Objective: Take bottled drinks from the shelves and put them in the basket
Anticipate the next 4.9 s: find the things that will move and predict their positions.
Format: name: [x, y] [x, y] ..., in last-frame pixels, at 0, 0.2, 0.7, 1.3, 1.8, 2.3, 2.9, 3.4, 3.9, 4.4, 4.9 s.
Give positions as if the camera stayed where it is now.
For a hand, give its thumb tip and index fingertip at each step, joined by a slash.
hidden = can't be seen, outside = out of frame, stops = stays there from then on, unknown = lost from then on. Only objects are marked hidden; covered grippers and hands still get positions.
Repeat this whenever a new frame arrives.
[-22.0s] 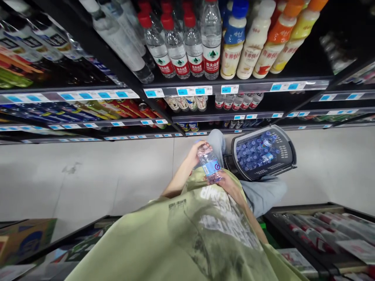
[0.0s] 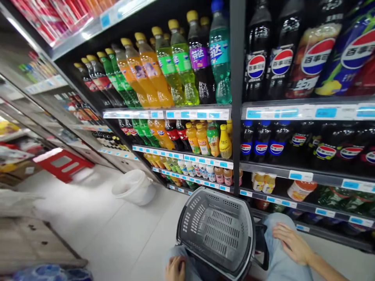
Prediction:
small yellow drink bottle with yellow cap: [225, 142] [225, 142] [226, 147] [227, 157] [231, 267] outside outside [233, 280] outside stops
left hand: [183, 259]/[189, 257] [199, 215]/[205, 213] [228, 135]/[228, 125] [225, 151]/[225, 158] [226, 255]/[229, 261] outside [224, 266]/[226, 277] [216, 257]/[215, 246] [211, 262]/[208, 254] [209, 264]/[207, 260] [208, 266]/[205, 263]
right hand: [282, 243]/[270, 239] [280, 242]/[269, 239] [280, 244]/[272, 241] [280, 243]/[274, 241] [266, 236]/[267, 236] outside outside/[230, 274] outside outside outside outside/[235, 280]

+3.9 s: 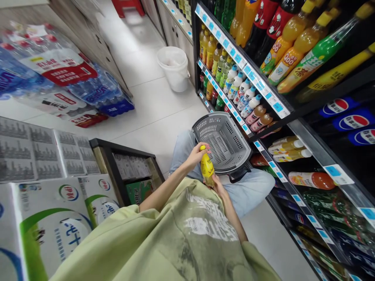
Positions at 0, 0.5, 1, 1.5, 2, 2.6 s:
left hand: [208, 150]/[208, 146] [207, 150]/[206, 147] [205, 150]/[204, 148] [205, 150]/[204, 147] [204, 150]/[203, 147] [202, 150]/[200, 145]
right hand: [211, 175]/[207, 175] [213, 171]/[207, 173] [208, 178]/[210, 168] [209, 175]/[210, 167] [206, 183]/[213, 171] [215, 172]/[208, 174]

